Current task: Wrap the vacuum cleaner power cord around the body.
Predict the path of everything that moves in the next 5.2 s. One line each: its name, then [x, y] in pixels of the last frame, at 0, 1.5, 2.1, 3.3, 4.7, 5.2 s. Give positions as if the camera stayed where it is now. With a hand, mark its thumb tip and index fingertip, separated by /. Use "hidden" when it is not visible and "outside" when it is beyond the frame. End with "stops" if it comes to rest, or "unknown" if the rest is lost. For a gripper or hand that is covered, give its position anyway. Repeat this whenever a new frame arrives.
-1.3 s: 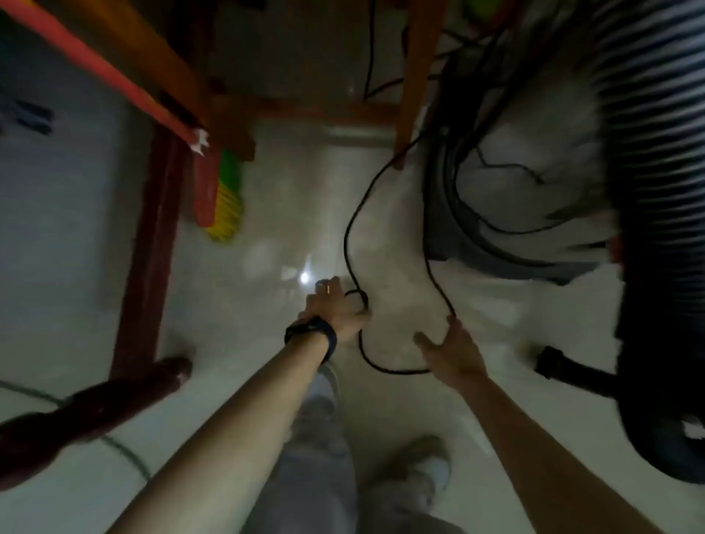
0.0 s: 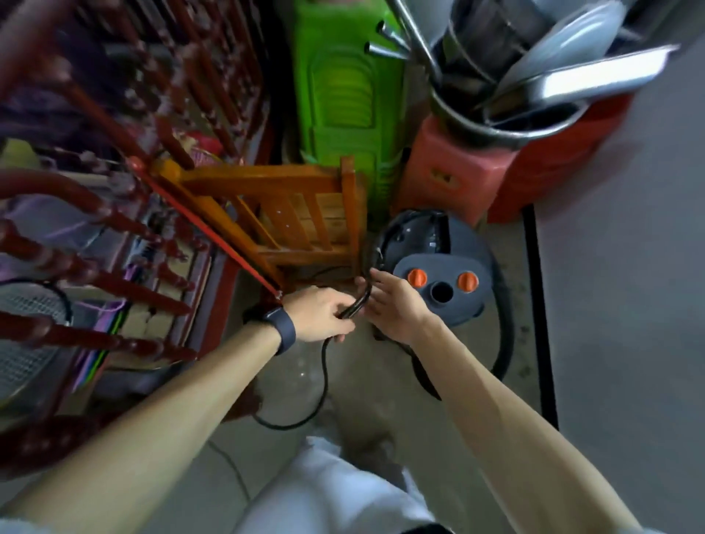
black power cord with plug: [350, 312] [435, 282] [307, 277] [292, 319] [215, 336] [156, 362]
left hand: [355, 321]/[359, 317] [427, 293]/[422, 300] [334, 219]/[325, 247] [323, 291]/[343, 295] [247, 318]/[282, 336] [175, 325]/[173, 338]
right hand: [368, 274]/[358, 288] [471, 260]/[496, 283] [364, 304]/[364, 307] [351, 393]/[352, 388] [392, 277]/[383, 317] [384, 246]/[374, 253]

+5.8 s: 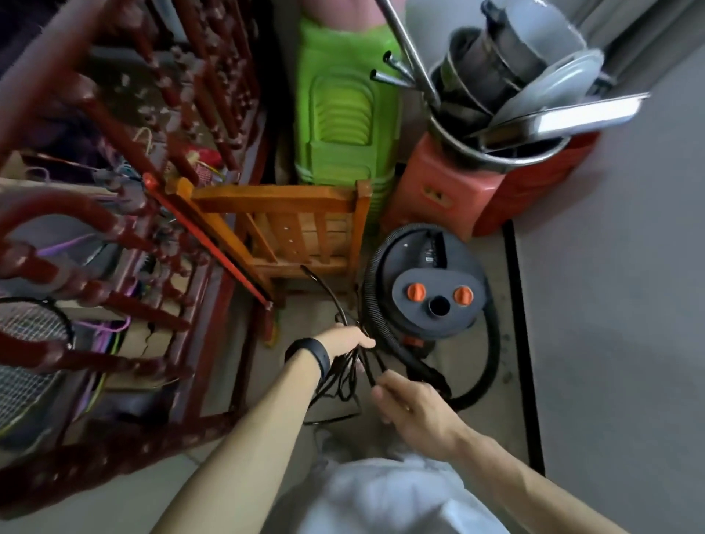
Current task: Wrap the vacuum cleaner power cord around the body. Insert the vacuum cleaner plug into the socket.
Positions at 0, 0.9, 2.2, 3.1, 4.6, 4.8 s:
black power cord with plug: [346, 367] [276, 371] [356, 368] outside outside outside
grey vacuum cleaner with orange knobs: [432, 286] [432, 286] [428, 282] [411, 428] outside outside
black ribbed vacuum hose with brush nozzle: [371, 295] [371, 295] [371, 295] [353, 520] outside outside
left hand: [374, 343]/[367, 347] [285, 343]/[289, 350] [340, 346]/[353, 358] outside outside outside
right hand: [373, 388]/[384, 406] [370, 309]/[370, 316] [433, 263]/[451, 257] [398, 427]/[414, 410] outside outside

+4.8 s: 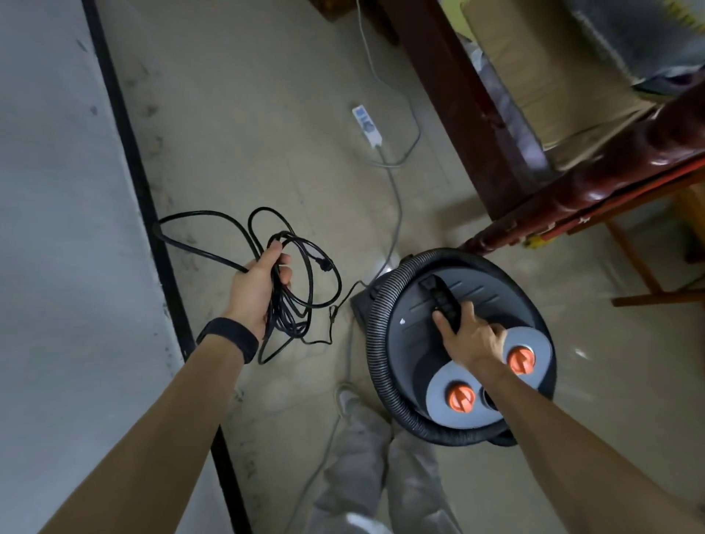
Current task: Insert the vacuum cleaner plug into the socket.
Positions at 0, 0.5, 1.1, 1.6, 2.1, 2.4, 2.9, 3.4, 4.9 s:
black power cord with plug: [284, 288] [247, 242] [136, 48] outside outside outside outside outside [330, 127]
black ribbed vacuum hose with brush nozzle: [378, 330] [387, 116] [387, 116] [387, 116] [387, 116] [387, 116] [387, 116] [387, 116] hidden
left hand: [281, 242]/[288, 261] [253, 182]/[267, 211] [157, 17]/[182, 57] outside outside outside outside outside [368, 94]/[353, 86]
right hand: [441, 312]/[463, 310] [393, 288]/[419, 276] [195, 7]/[197, 33] outside outside outside outside outside [338, 145]/[313, 161]

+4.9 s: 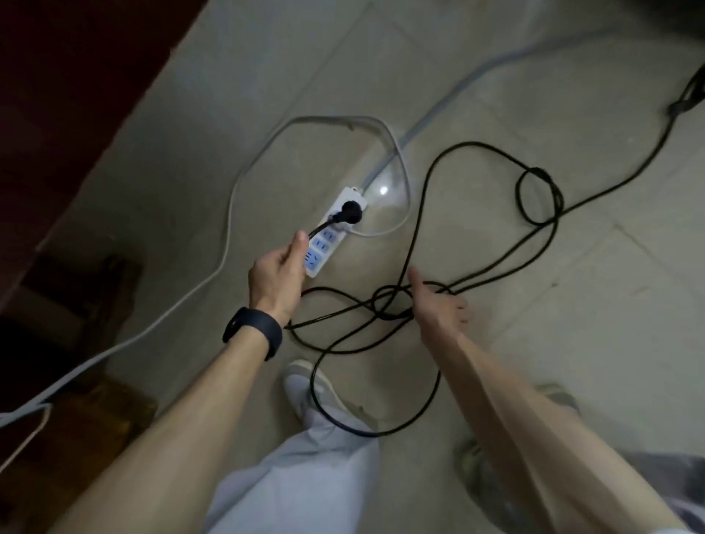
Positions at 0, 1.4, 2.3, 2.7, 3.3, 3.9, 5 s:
black power cord with plug: [402, 295] [291, 48] [320, 112] [249, 46] [258, 42] [261, 44] [263, 50]
left hand: [300, 231]/[304, 277] [197, 213]/[215, 225] [248, 260]/[271, 271] [223, 248]/[217, 250] [303, 271]/[297, 270] [291, 270]/[293, 276] [295, 262]/[288, 273]
right hand: [410, 265]/[449, 306] outside/[302, 8] [325, 269]/[338, 270] [278, 221]/[263, 195] [362, 266]/[340, 216] [364, 271]/[338, 215] [366, 274]/[337, 216]

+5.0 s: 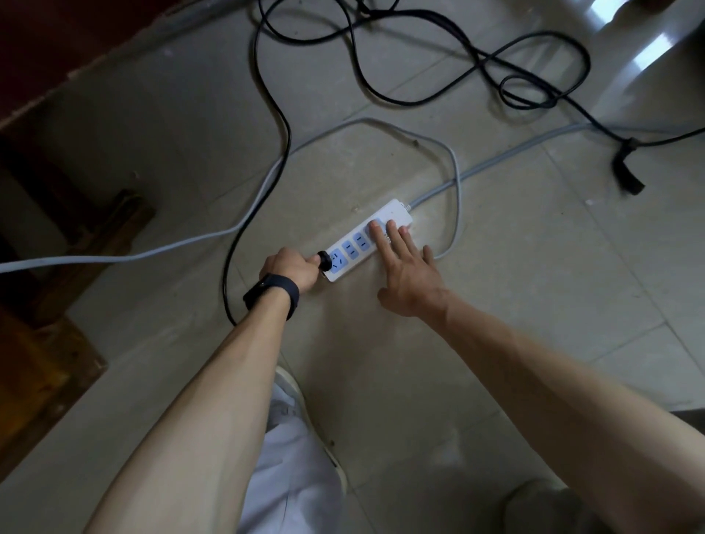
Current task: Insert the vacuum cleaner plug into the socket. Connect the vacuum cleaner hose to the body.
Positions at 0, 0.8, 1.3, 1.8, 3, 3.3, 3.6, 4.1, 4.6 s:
black power cord with plug: [355, 50] [354, 45] [391, 45] [599, 8] stops
left hand: [316, 255]/[304, 265] [338, 250]/[327, 247] [339, 242]/[329, 240] [634, 215]/[503, 158] unknown
right hand: [387, 291]/[378, 220] [387, 292]/[378, 220] [386, 283]/[373, 218] outside unknown

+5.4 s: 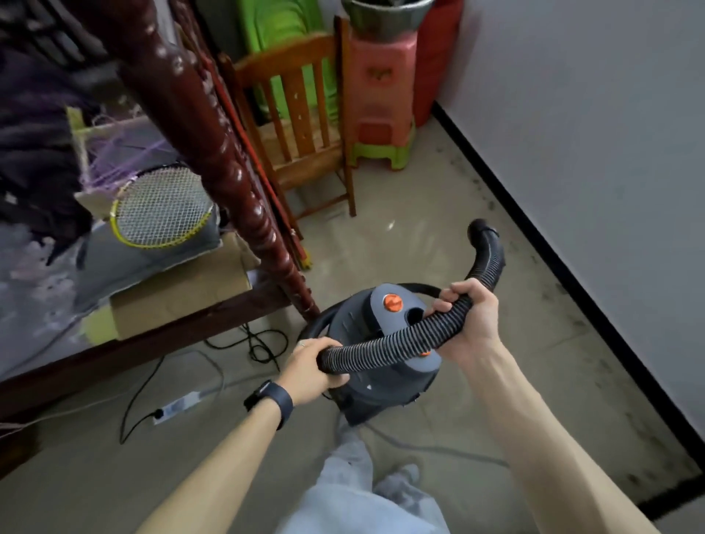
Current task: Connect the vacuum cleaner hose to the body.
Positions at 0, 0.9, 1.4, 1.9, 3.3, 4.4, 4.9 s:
black ribbed vacuum hose with brush nozzle: [380, 351] [499, 259] [518, 296] [508, 266] [494, 249] [457, 290] [447, 301]
left hand: [349, 382]/[348, 356] [441, 226]/[441, 204] [527, 275]/[522, 256] [549, 246]/[537, 240] [530, 237]/[502, 230] [398, 293]/[398, 310] [391, 301]/[392, 313]
right hand: [447, 285]/[459, 294] outside/[702, 320] [663, 258]/[669, 262] [655, 163]/[662, 176] [527, 165]/[533, 160] [422, 265]/[432, 258] [402, 295]/[410, 290]

